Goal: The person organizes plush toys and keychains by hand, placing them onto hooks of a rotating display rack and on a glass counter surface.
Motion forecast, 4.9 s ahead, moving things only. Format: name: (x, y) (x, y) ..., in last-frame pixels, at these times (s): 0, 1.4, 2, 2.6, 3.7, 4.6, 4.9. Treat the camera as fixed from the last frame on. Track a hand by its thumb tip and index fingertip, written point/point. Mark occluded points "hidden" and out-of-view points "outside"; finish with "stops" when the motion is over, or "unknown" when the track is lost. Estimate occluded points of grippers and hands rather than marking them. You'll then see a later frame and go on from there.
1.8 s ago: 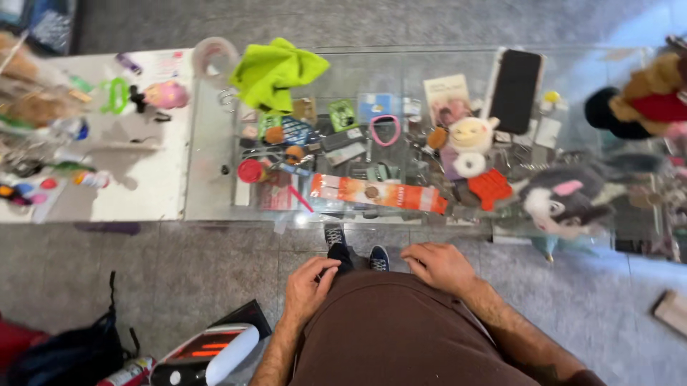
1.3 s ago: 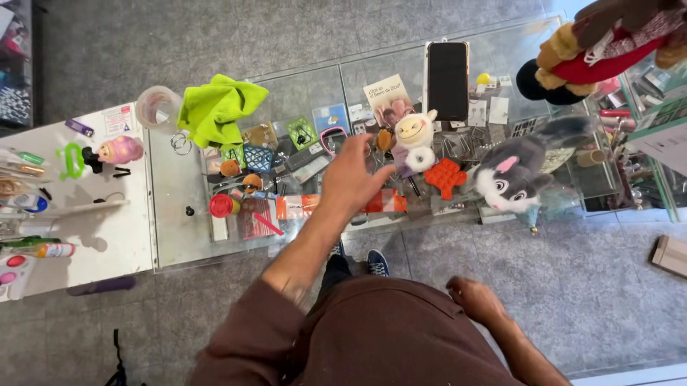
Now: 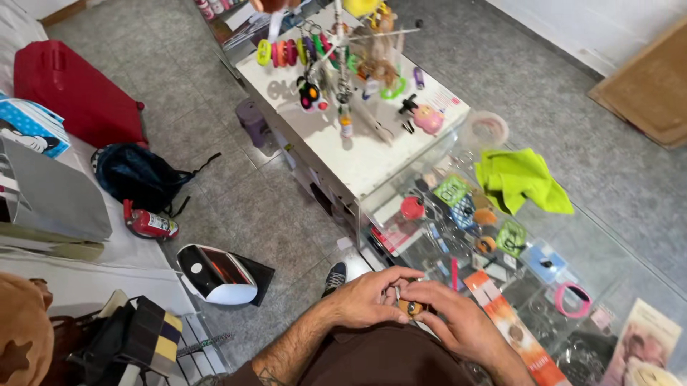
capybara keychain with sunglasses: (410, 308) (350, 174) (377, 159) (346, 149) (268, 96) (301, 102) (302, 101)
white rotating display rack: (339, 48) (339, 48) (339, 48) (339, 48) (339, 48) (342, 21) (336, 13)
left hand: (405, 321)/(422, 278) (339, 185)/(346, 156) (355, 170)/(358, 158) (333, 155)/(338, 145) (261, 93)/(267, 96) (295, 88)/(303, 92) (296, 90)/(303, 96)
right hand: (417, 316)/(405, 296) (351, 184)/(352, 163) (374, 166)/(380, 147) (339, 141)/(339, 118) (344, 133)/(345, 109) (362, 81)/(365, 78) (379, 80)/(384, 73)

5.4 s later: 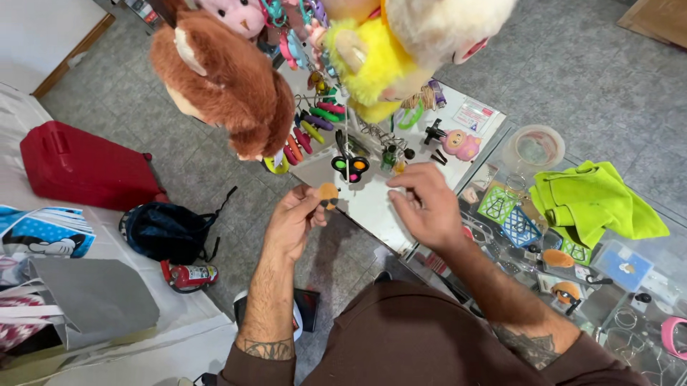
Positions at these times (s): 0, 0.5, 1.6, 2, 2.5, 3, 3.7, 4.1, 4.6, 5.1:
capybara keychain with sunglasses: (327, 195) (319, 178) (347, 163) (358, 162) (359, 163) (355, 165) (351, 154) stops
left hand: (318, 195)/(317, 196) (323, 184)/(321, 185) (341, 177)/(340, 182) (342, 178)/(340, 184) (340, 176)/(343, 182) (338, 178)/(346, 183) (327, 222)/(336, 222) (374, 241)/(380, 245) (373, 238)/(378, 239) (354, 251)/(359, 253)
right hand: (393, 191)/(389, 182) (363, 192)/(361, 175) (356, 184)/(359, 168) (355, 181)/(365, 167) (352, 185)/(361, 168) (378, 203)/(376, 182) (597, 209)/(537, 176) (533, 227)/(503, 221) (445, 192)/(442, 193) (440, 167)/(435, 164)

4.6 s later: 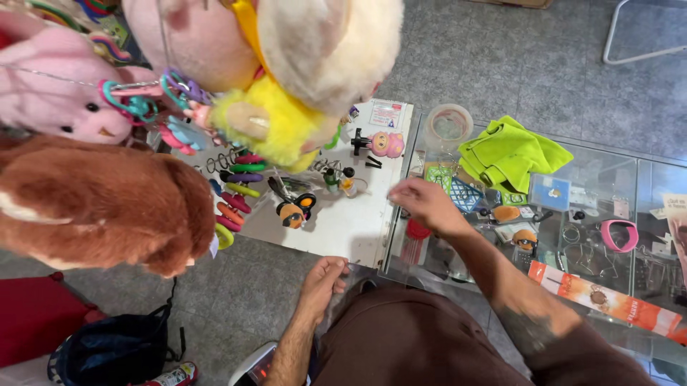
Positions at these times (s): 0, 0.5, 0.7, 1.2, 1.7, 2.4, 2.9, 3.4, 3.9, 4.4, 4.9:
white rotating display rack: (231, 123) (231, 123) (231, 123) (218, 123) (220, 129) (207, 118) (207, 118) (207, 118) (207, 118) (214, 119) (192, 117)
left hand: (342, 264)/(347, 263) (329, 284)/(335, 284) (334, 280)/(340, 279) (346, 281)/(353, 281) (352, 290)/(358, 288) (351, 292)/(357, 292) (349, 256)/(355, 257) (339, 254)/(346, 256) (326, 270)/(331, 268) (292, 231)/(260, 224) (268, 235)/(248, 228)
right hand: (391, 195)/(388, 196) (377, 174)/(371, 172) (373, 184)/(361, 171) (366, 200)/(350, 176) (341, 235)/(323, 216) (383, 276)/(373, 275) (443, 268)/(433, 273) (446, 258)/(431, 220) (403, 268)/(399, 276) (432, 267)/(430, 274) (455, 270)/(449, 276)

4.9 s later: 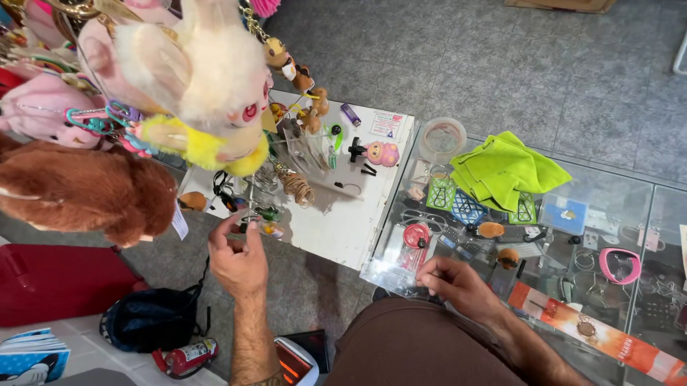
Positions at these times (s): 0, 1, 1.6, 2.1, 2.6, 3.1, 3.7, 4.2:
white rotating display rack: (182, 123) (213, 127) (213, 127) (213, 127) (213, 127) (213, 127) (233, 136) (233, 139)
black ball end cap: (421, 243) (421, 243) (421, 243) (427, 244) (415, 286) (360, 259) (278, 220) (270, 221)
left hand: (251, 226)/(235, 218) (393, 315)/(378, 319) (415, 278)/(407, 276) (442, 256)/(442, 242) (420, 295)/(406, 271) (384, 274)/(375, 258) (267, 228)/(282, 220) (270, 225)/(286, 218)
right hand: (423, 277)/(419, 283) (430, 316)/(448, 319) (471, 317)/(488, 326) (500, 308)/(487, 298) (419, 302)/(410, 283) (374, 284)/(366, 266) (270, 228)/(261, 212) (262, 228)/(258, 215)

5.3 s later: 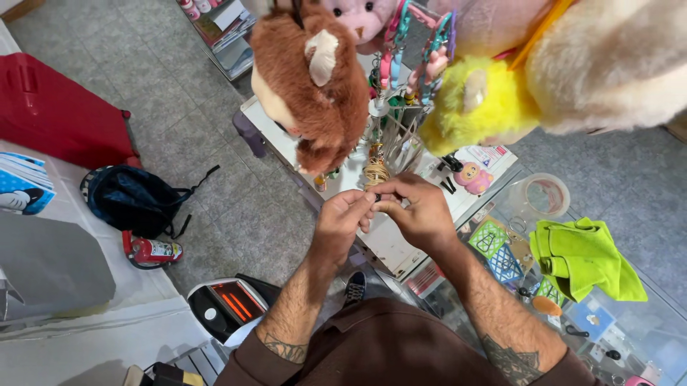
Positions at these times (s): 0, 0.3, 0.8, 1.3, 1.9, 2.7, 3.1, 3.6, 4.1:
white rotating display rack: (378, 91) (381, 86) (389, 76) (389, 79) (403, 34) stops
left hand: (370, 193)/(376, 204) (372, 194)/(377, 205) (369, 197)/(379, 201) (377, 206)/(367, 210) (364, 217)/(352, 206) (420, 283)/(410, 290) (403, 286)/(394, 295) unknown
right hand: (369, 204)/(372, 190) (371, 205)/(373, 190) (396, 238)/(394, 224) (451, 317)/(444, 316) (464, 324)/(456, 318) (476, 353)/(471, 349) unknown

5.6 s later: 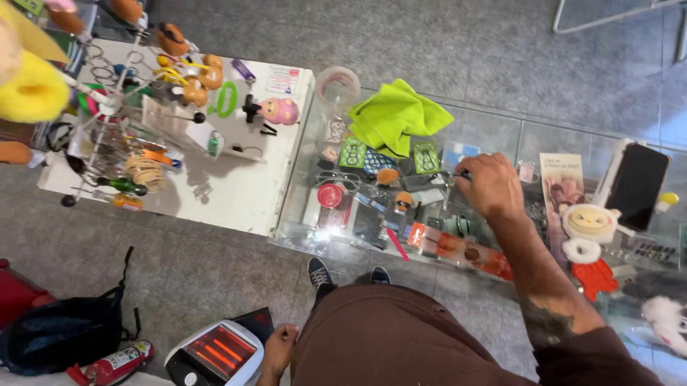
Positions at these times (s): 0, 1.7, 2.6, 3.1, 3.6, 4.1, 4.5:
white rotating display rack: (86, 96) (86, 96) outside outside outside outside outside
black ball end cap: (465, 174) hidden hidden outside hidden hidden hidden
right hand: (457, 180)/(460, 170) (84, 260)/(133, 249) unknown

